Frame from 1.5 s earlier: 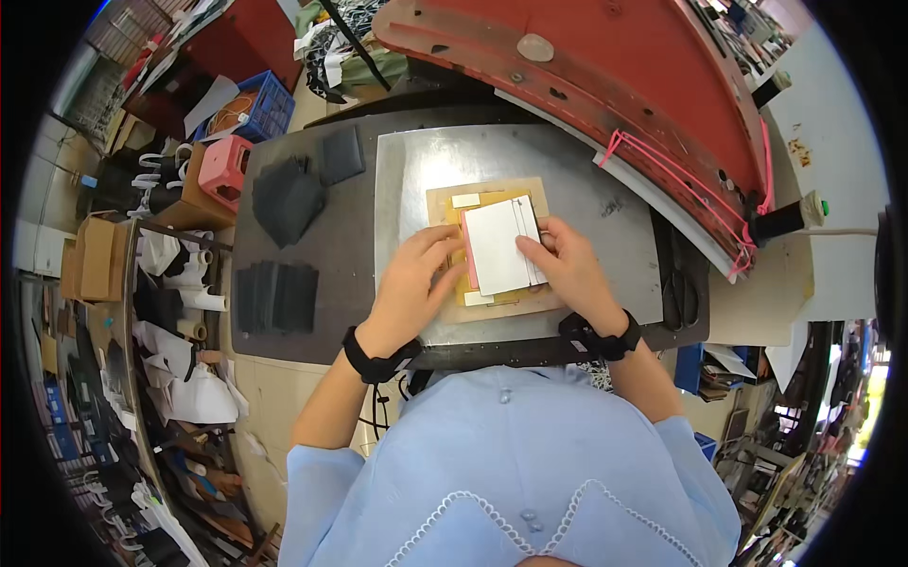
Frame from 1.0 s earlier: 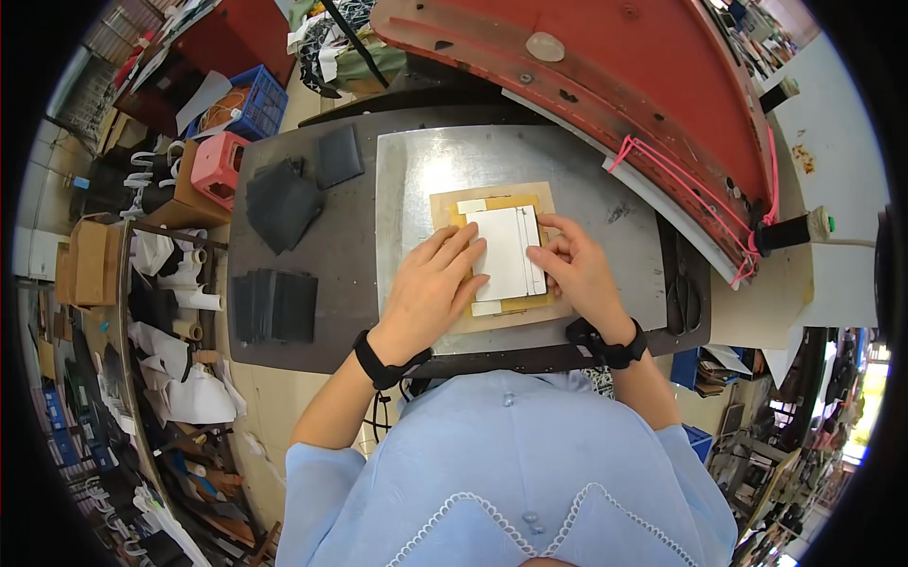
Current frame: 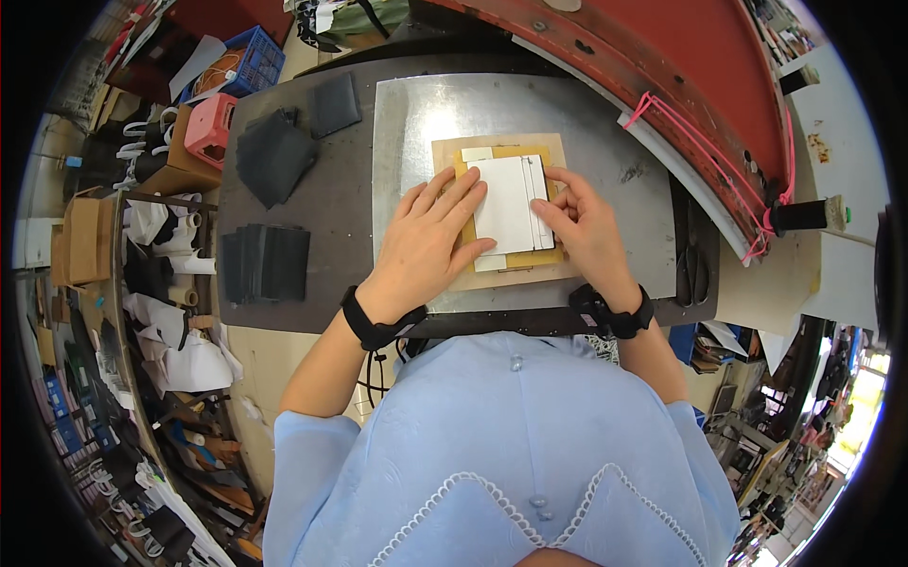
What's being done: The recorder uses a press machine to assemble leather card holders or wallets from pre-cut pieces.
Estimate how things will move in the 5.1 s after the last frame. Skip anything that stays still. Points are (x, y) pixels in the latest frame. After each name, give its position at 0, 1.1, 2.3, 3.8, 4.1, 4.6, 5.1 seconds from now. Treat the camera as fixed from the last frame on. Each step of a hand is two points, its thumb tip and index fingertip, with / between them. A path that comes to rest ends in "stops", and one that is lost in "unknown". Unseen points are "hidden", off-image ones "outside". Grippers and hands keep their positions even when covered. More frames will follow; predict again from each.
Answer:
red press swing arm: (674, 50) (674, 50) (674, 50) (672, 53) (663, 92) (595, 122) (588, 115)
left hand: (485, 242)/(480, 186) (495, 241)/(502, 194) (493, 243)/(506, 201) (476, 335)/(480, 319) (548, 391)/(573, 355) (515, 503)/(519, 361) (244, 402)/(308, 361)
right hand: (536, 206)/(543, 179) (533, 209)/(528, 185) (530, 237)/(527, 208) (770, 224)/(791, 216) (724, 326)/(753, 286) (849, 248)/(822, 185) (806, 301)/(775, 284)

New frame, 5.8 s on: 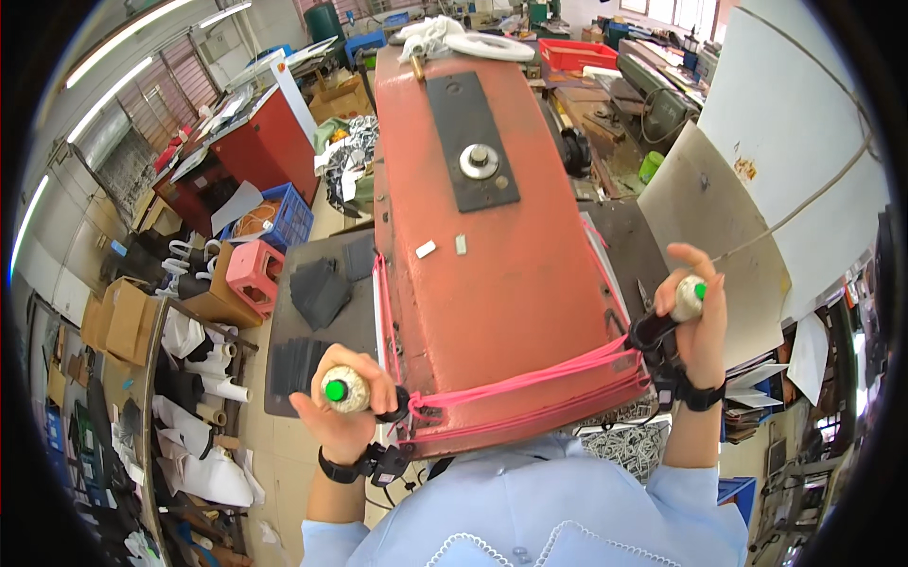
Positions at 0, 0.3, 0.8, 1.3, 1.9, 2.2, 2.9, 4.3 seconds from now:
red press swing arm: (497, 234) (541, 233) (598, 198) (588, 160) stops
black card holder with white backing: (487, 313) (487, 313) (487, 313) (487, 316) (488, 316) (488, 318) (506, 318) (505, 324)
left hand: (275, 397)/(368, 379) (475, 451)/(493, 336) (479, 352)/(476, 334) (471, 323)/(454, 307) (463, 317)/(446, 303) (462, 320)/(454, 318) (484, 329)/(472, 302) (485, 334)/(483, 331)
right hand: (724, 274)/(672, 248) (757, 221)/(725, 206) (733, 291)/(694, 257) (530, 339)/(531, 313) (517, 345)/(517, 320) (519, 343)/(517, 320) (547, 323)/(544, 313) (532, 318)/(528, 314)

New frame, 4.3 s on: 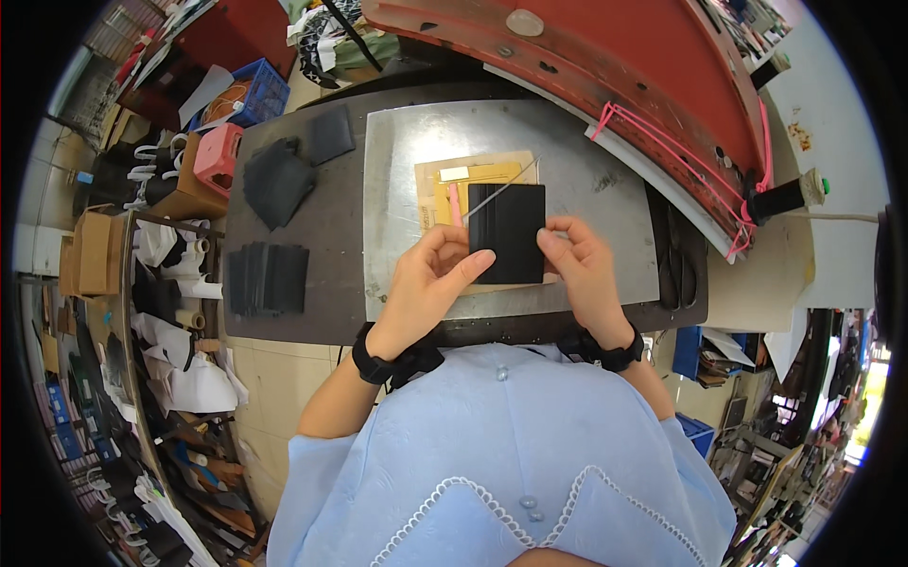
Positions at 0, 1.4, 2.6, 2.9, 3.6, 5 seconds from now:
black card holder with white backing: (506, 234) (289, 272) stops
black card holder with white backing: (279, 186) (281, 183) (497, 243) (492, 217) (486, 215) (482, 218)
left hand: (483, 252)/(480, 245) (283, 202)/(264, 177) (444, 264)/(460, 255) (442, 250)/(446, 228) (462, 250)/(465, 218) (471, 259)/(478, 210)
right hand: (545, 234)/(538, 224) (709, 375)/(715, 367) (529, 238)/(519, 241) (521, 223)/(520, 206) (518, 227)/(525, 192) (513, 248)/(509, 217)

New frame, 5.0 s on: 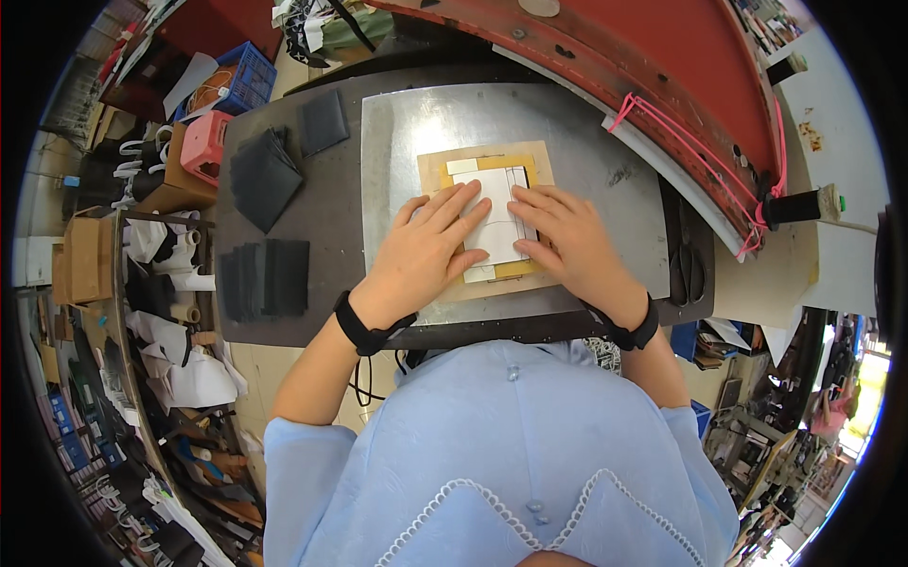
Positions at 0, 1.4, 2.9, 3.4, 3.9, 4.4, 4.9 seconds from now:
red press swing arm: (655, 45) (671, 54) (510, 165) (504, 168) (587, 152) (676, 115) (659, 57)
left hand: (478, 256)/(486, 204) (399, 293)/(407, 273) (194, 399)/(264, 351) (213, 405)/(287, 342) (464, 549)/(473, 361) (479, 291)/(490, 265) (463, 244)/(470, 218)
right hand: (523, 244)/(519, 212) (788, 178)/(796, 175) (806, 313)/(772, 285) (787, 315)/(750, 283) (844, 252)/(815, 199) (814, 332)/(776, 257) (630, 239)/(630, 212)

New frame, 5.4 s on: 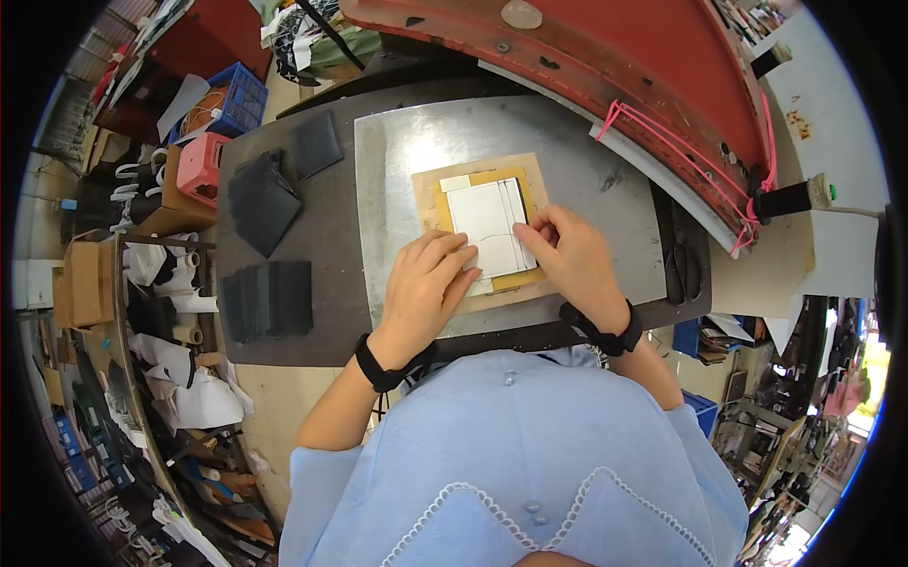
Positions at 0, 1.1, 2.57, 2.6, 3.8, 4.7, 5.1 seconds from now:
black card holder with white backing: (491, 230) (490, 229) (504, 285) (509, 268) (507, 260) (350, 282) (296, 298)
thin leather trim strip: (522, 223) (642, 305) hidden hidden hidden hidden hidden
left hand: (473, 275)/(472, 252) (495, 274)/(492, 234) (483, 262)/(490, 233) (476, 252)/(483, 225) (470, 262)/(468, 239) (333, 293)/(324, 274) (274, 245)/(250, 224)
right hand: (521, 231)/(537, 237) (677, 340)/(676, 328) (544, 278)/(533, 268) (546, 274)/(537, 264) (555, 243)/(552, 233) (520, 276)/(510, 256) (518, 277)/(506, 266)

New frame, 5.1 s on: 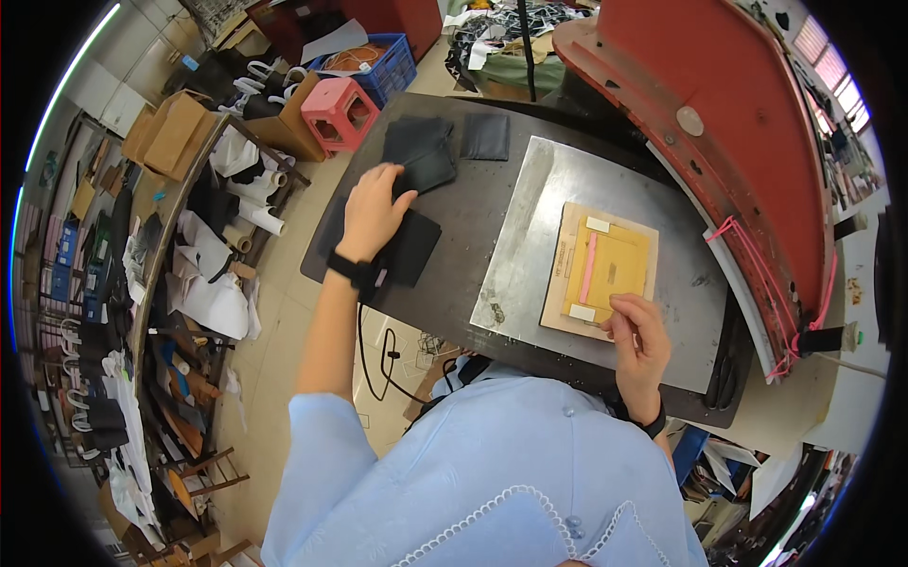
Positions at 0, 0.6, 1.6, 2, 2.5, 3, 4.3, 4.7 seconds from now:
black card holder with white backing: (423, 162) (494, 212) (612, 277) stops
left hand: (409, 197)/(397, 168) (460, 213)/(462, 183) (581, 294)/(591, 265) (578, 298)/(591, 263) (573, 292)/(585, 253) (578, 296)/(592, 257) (579, 297)/(607, 265) (577, 292)/(605, 265)
right hand: (617, 318)/(613, 305) (632, 321)/(623, 307) (627, 294)/(636, 271) (623, 294)/(634, 269) (623, 297)/(631, 271) (623, 302)/(626, 281) (606, 307)/(611, 278) (623, 306)/(624, 283)

